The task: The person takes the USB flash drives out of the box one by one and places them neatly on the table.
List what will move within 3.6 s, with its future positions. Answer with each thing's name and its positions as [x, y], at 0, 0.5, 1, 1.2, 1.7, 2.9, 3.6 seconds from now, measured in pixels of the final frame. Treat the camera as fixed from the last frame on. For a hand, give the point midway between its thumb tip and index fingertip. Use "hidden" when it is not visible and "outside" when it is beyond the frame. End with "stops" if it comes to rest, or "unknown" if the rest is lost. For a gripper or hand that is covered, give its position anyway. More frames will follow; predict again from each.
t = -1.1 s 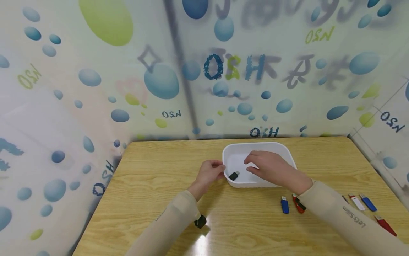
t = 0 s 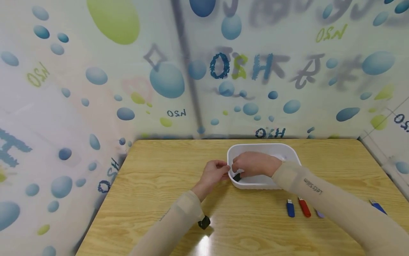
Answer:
black USB flash drive: [238, 177] [238, 176] [240, 174] [243, 169] [253, 169] [268, 214] [270, 210]
right hand: [235, 177] [232, 180] [236, 176] [240, 172] [251, 173] [264, 215] [265, 205]

